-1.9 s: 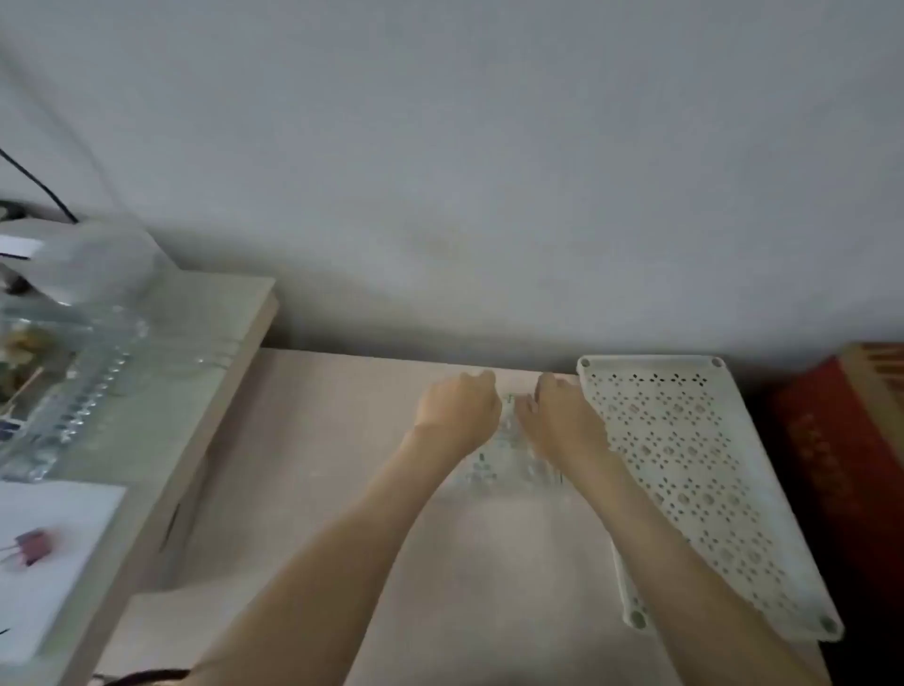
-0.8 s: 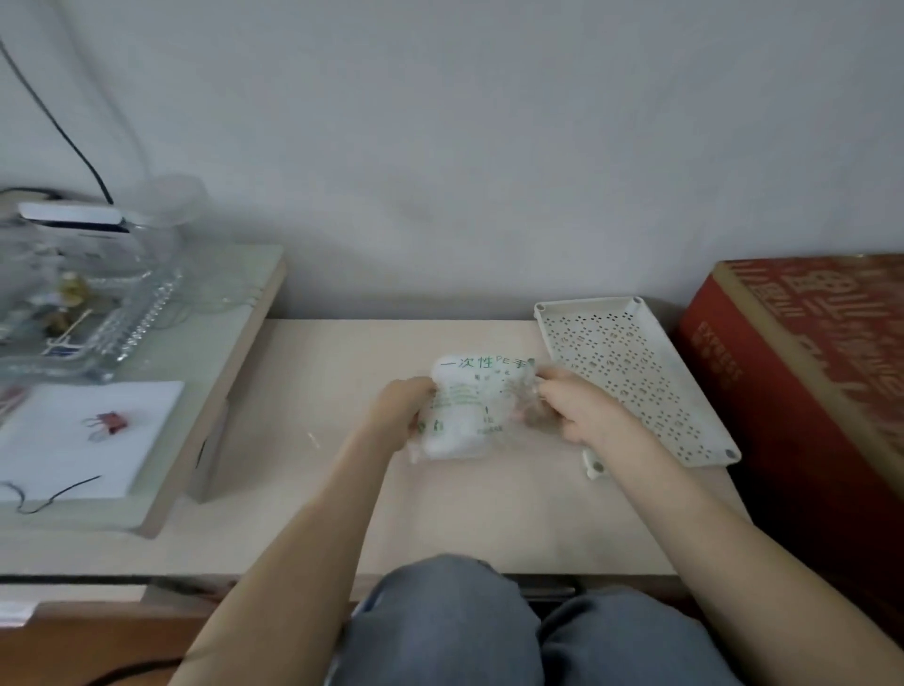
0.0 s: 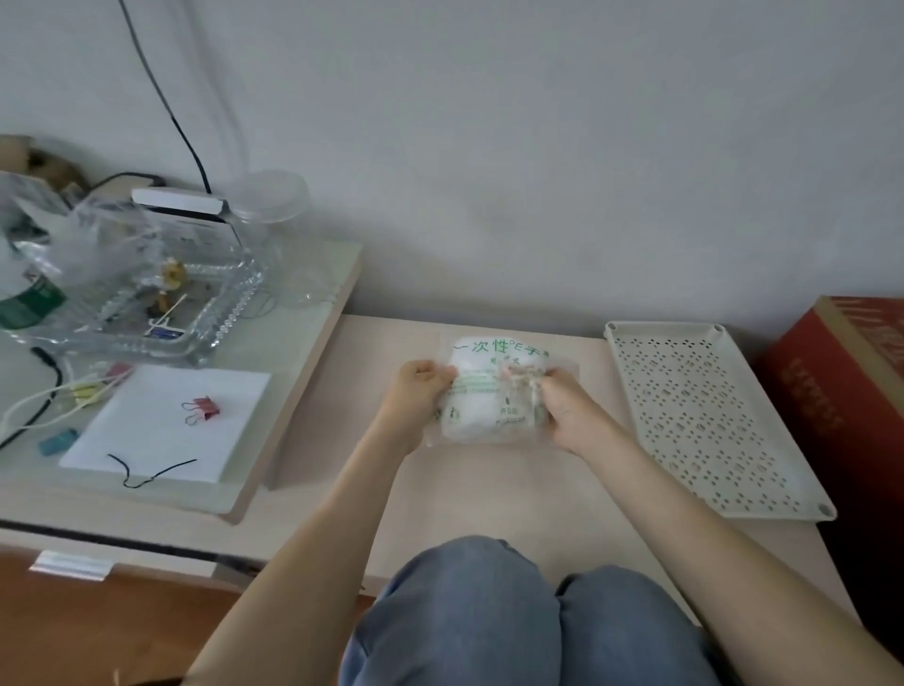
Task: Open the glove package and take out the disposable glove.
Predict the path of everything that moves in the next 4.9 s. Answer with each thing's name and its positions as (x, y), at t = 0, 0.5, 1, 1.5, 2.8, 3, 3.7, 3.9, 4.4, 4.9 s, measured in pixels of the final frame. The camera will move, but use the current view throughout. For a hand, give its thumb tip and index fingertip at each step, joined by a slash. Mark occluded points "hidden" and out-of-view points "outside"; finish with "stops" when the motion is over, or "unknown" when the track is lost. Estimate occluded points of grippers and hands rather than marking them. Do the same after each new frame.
clear plastic glove package with green print: (493, 390) (508, 391) (484, 385) (464, 382) (487, 387) (455, 364) stops
stack of disposable plastic gloves: (490, 393) (507, 395) (525, 385) (533, 373) (546, 393) (539, 373) (517, 364) (513, 364) (493, 364) (493, 368)
left hand: (457, 369)/(449, 377) (463, 365)/(460, 374) (417, 376)/(416, 377) (390, 376)/(388, 376) (485, 443)/(480, 382) (510, 405)/(510, 357) (528, 400)/(504, 345) (504, 375)/(498, 350) (451, 363)/(477, 358) (465, 361)/(496, 366)
right hand: (496, 375)/(493, 379) (513, 378)/(509, 384) (540, 374)/(535, 371) (544, 361)/(538, 362) (561, 376)/(564, 380) (546, 352)/(539, 355) (533, 339)/(516, 351) (530, 346)/(515, 353) (516, 385)/(522, 370) (482, 426)/(494, 389)

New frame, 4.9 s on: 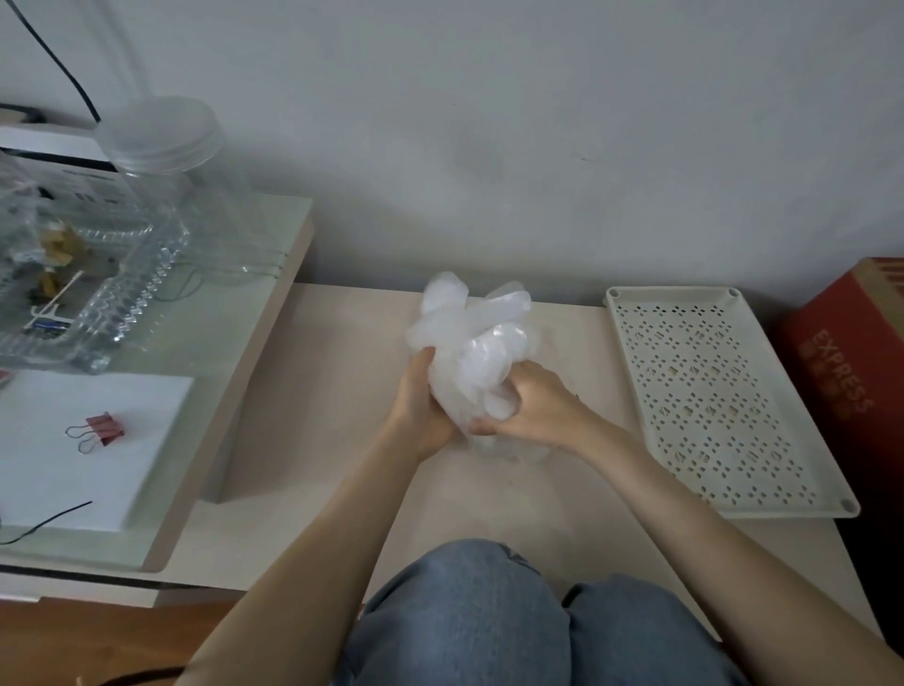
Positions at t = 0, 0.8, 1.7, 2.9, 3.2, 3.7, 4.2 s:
stack of disposable plastic gloves: (476, 356) (486, 385) (471, 382) (416, 402) (399, 409) (385, 426) (378, 419)
white perforated plastic tray: (718, 396) (718, 396) (718, 396) (671, 375) (679, 374) (665, 414) (665, 414)
left hand: (443, 345)/(480, 350) (415, 386)/(423, 368) (499, 408)/(488, 357) (505, 413)/(498, 364) (486, 407)/(473, 363) (452, 369)/(443, 343) (416, 423)/(403, 373)
right hand: (464, 425)/(478, 375) (587, 363)/(581, 353) (586, 347)/(617, 307) (687, 453)/(626, 423) (675, 441)/(620, 417) (530, 414)/(535, 414) (460, 427)/(474, 417)

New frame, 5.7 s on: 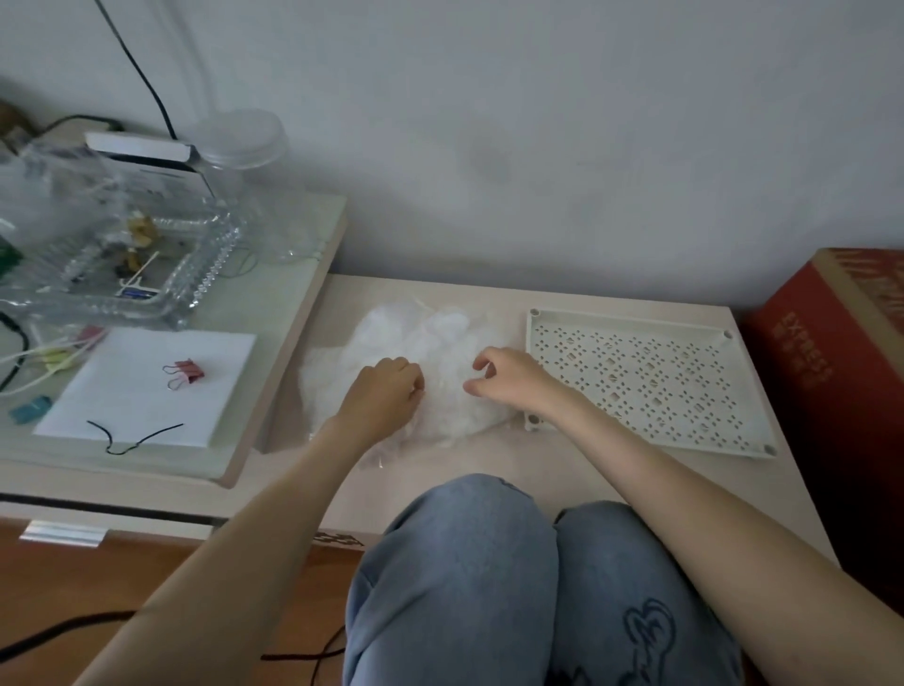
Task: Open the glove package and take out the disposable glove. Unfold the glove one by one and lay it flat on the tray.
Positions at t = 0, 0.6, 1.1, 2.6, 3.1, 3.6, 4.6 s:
single clear disposable glove: hidden hidden (423, 352) (441, 340) (539, 316) (570, 316) (648, 340)
left hand: (420, 384)/(418, 378) (416, 370)/(415, 376) (415, 346)/(439, 370) (417, 312)/(421, 332) (512, 312)/(515, 314) (573, 287)/(593, 304) (588, 345)/(598, 335)
right hand: (464, 382)/(473, 365) (476, 360)/(476, 347) (420, 327)/(416, 355) (459, 335)/(453, 329) (567, 306)/(551, 314) (567, 304)/(567, 306) (664, 321)/(646, 326)

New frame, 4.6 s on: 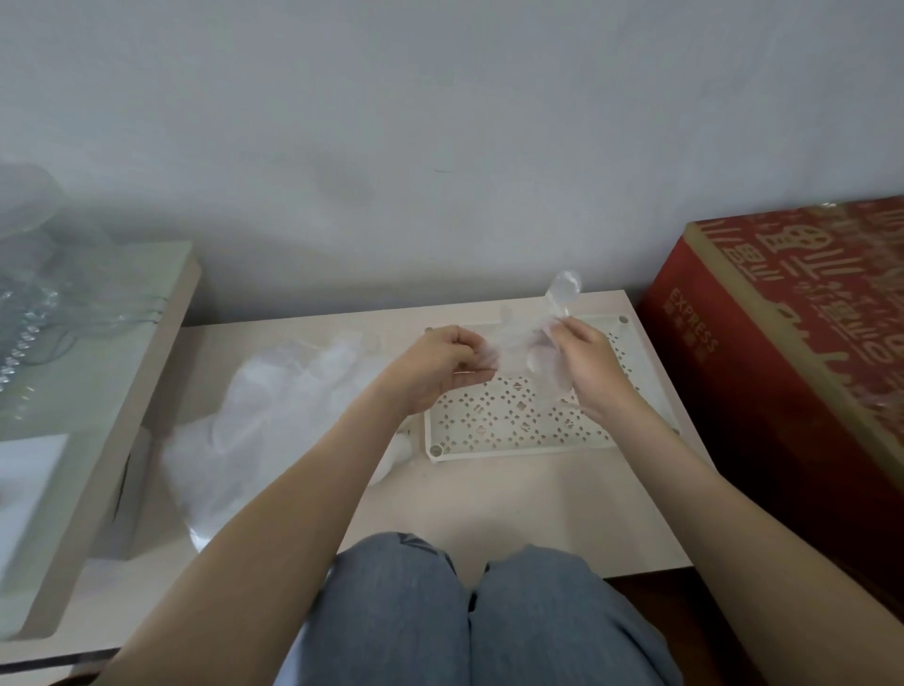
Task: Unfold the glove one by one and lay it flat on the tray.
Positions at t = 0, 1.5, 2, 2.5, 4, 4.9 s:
single clear disposable glove: (534, 347) (517, 339) (511, 362) (525, 373) (511, 385) (518, 371)
left hand: (476, 362)/(482, 351) (499, 298)/(497, 335) (465, 316)/(449, 341) (473, 343)/(471, 348) (469, 342)/(463, 353) (482, 359)/(480, 362)
right hand: (547, 324)/(532, 331) (531, 325)/(526, 327) (557, 336)/(548, 324) (540, 354)/(540, 333) (528, 364)/(528, 348) (511, 361)/(530, 301)

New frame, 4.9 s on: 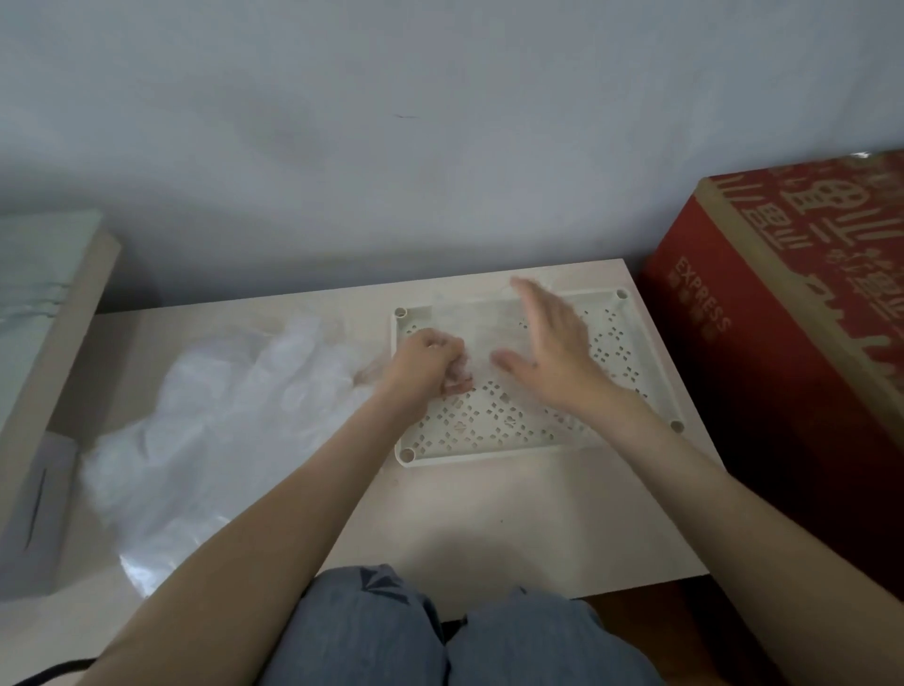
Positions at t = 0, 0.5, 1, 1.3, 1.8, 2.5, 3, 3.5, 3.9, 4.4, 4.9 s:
single clear disposable glove: (501, 361) (499, 369) (512, 370) (521, 368) (536, 373) (516, 379) (543, 378) (551, 374) (554, 371) stops
left hand: (461, 344)/(459, 349) (443, 318)/(425, 303) (507, 407)/(490, 345) (503, 407)/(488, 345) (508, 394)/(493, 335) (435, 398)/(438, 374) (532, 459)/(551, 412) (562, 443)/(551, 405) (570, 408)/(562, 415) (556, 405)/(555, 412) (556, 403)/(556, 413)
right hand: (493, 348)/(515, 276) (511, 392)/(506, 338) (522, 399)/(511, 346) (556, 415)/(543, 344) (577, 406)/(568, 349) (532, 448)/(534, 400) (592, 430)/(585, 436) (618, 412)/(612, 420) (612, 405)/(604, 408) (598, 399)/(596, 408) (581, 414)/(586, 389)

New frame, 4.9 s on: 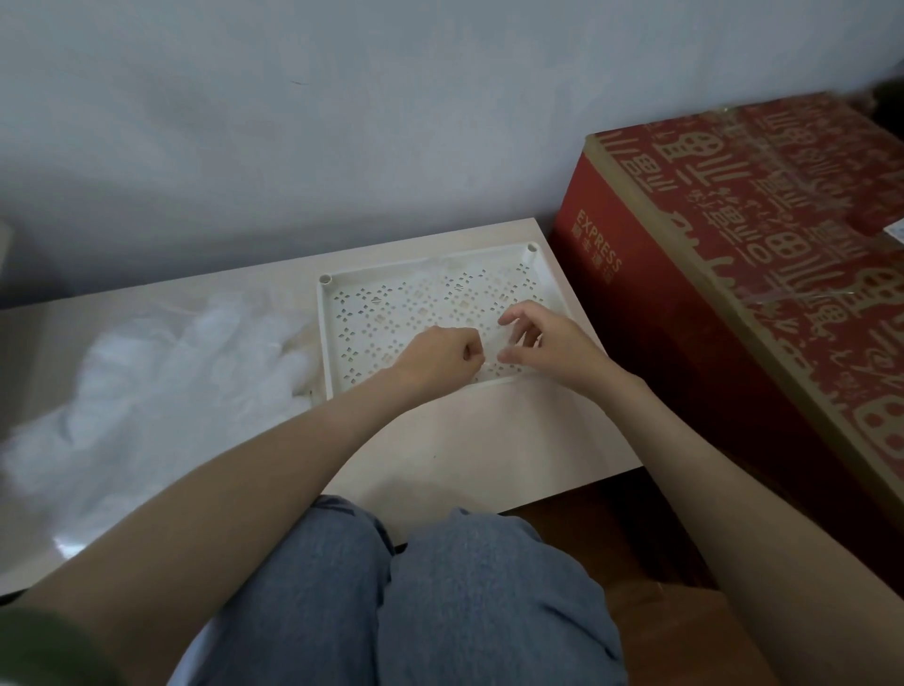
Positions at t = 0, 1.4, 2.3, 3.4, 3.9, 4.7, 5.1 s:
single clear disposable glove: (473, 318) (469, 317) (467, 318) (427, 326) (427, 326) (461, 324) (459, 321)
left hand: (476, 348)/(477, 357) (479, 351)/(475, 360) (466, 374)/(476, 316) (353, 322)/(355, 296) (242, 419)/(215, 393) (402, 330)/(412, 297) (427, 347)/(433, 309)
right hand: (497, 354)/(500, 332) (512, 327)/(512, 330) (533, 369)/(522, 360) (455, 319)/(450, 281) (299, 384)/(290, 348) (496, 319)/(536, 297) (497, 297)/(511, 298)

